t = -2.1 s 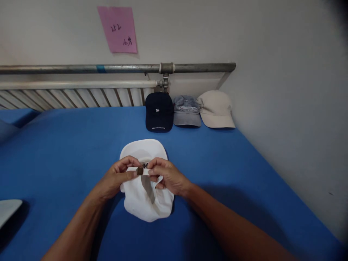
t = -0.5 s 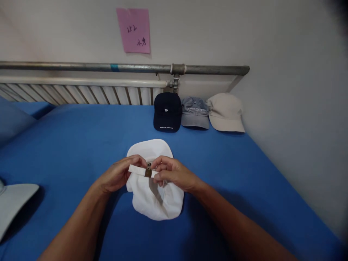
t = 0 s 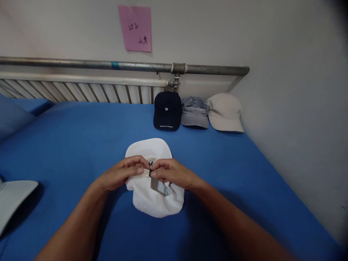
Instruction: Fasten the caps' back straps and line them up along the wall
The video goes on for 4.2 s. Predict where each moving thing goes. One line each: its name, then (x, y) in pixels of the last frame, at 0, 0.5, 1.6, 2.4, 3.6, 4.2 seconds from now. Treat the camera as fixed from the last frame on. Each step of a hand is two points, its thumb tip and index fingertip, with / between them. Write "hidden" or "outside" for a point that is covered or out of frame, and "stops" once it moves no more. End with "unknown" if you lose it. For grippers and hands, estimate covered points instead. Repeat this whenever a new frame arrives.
left hand: (146, 169)/(149, 169) (149, 178)/(146, 181) (149, 178)/(144, 181) (136, 178)/(135, 182) (138, 162)/(135, 164) (138, 165)/(137, 154)
right hand: (152, 174)/(152, 174) (150, 175)/(152, 177) (150, 176)/(153, 179) (168, 176)/(167, 168) (165, 163)/(167, 164) (164, 161)/(165, 155)

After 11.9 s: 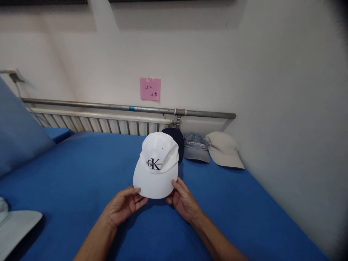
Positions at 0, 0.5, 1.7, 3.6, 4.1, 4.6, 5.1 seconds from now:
white cap with CK logo: (157, 166) (143, 150) hidden (146, 142) stops
pale blue-white cap: (11, 227) (11, 227) hidden (131, 199) (154, 205) (192, 216) hidden
left hand: (142, 189)/(142, 180) (130, 176)/(129, 170) unknown
right hand: (171, 179)/(169, 178) (166, 184)/(163, 181) (166, 191)/(163, 186) (170, 196)/(165, 192) unknown

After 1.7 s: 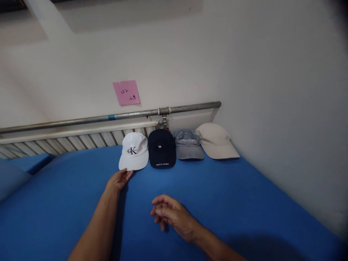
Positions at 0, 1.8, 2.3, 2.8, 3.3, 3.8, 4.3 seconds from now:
pale blue-white cap: hidden (90, 257) outside hidden hidden hidden hidden
right hand: (156, 211)/(153, 203) (159, 218)/(155, 211) unknown

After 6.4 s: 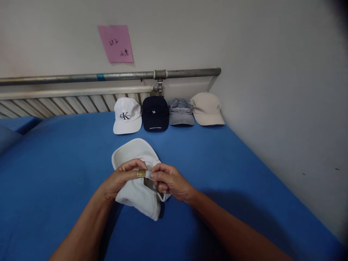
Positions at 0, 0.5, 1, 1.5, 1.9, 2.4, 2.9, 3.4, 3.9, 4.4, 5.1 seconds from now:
left hand: (144, 171)/(144, 169) (144, 171)/(139, 170) (142, 171)/(139, 171) (144, 169)/(140, 171) (145, 168)/(142, 171) (143, 171)/(141, 170) (136, 160)/(144, 167) (140, 182)/(142, 178) (144, 182)/(144, 177) (137, 165)/(142, 178) (144, 185)/(135, 185)
right hand: (149, 175)/(152, 175) (150, 175)/(153, 175) (150, 177)/(153, 177) (149, 176)/(153, 176) (149, 176)/(152, 176) (152, 180)/(152, 172) (153, 179)/(155, 172) (152, 181)/(155, 174) (153, 182)/(154, 175) (148, 183)/(152, 182) (145, 189)/(155, 194)

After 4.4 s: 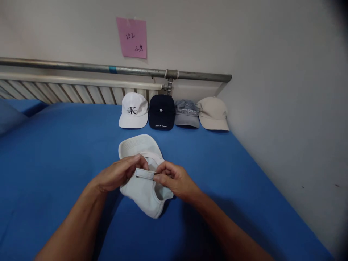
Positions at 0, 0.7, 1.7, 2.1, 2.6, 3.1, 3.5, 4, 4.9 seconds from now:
pale blue-white cap: (144, 175) (143, 176) (142, 177) (144, 174) (145, 175) (145, 176) (145, 177) (145, 177) (151, 178)
left hand: (144, 158)/(147, 171) (150, 178)/(140, 178) (150, 177)/(139, 176) (156, 175)/(149, 180) (155, 175)/(145, 178) (152, 180)/(142, 181) (151, 183)/(142, 183) (150, 183)/(141, 185) (152, 180)/(154, 184)
right hand: (153, 177)/(156, 176) (150, 182)/(159, 188) (152, 181)/(152, 177) (160, 179)/(154, 175) (163, 180)/(154, 168) (157, 181)/(152, 178) (155, 184)/(155, 185) (154, 184)/(161, 189) (171, 174)/(169, 170)

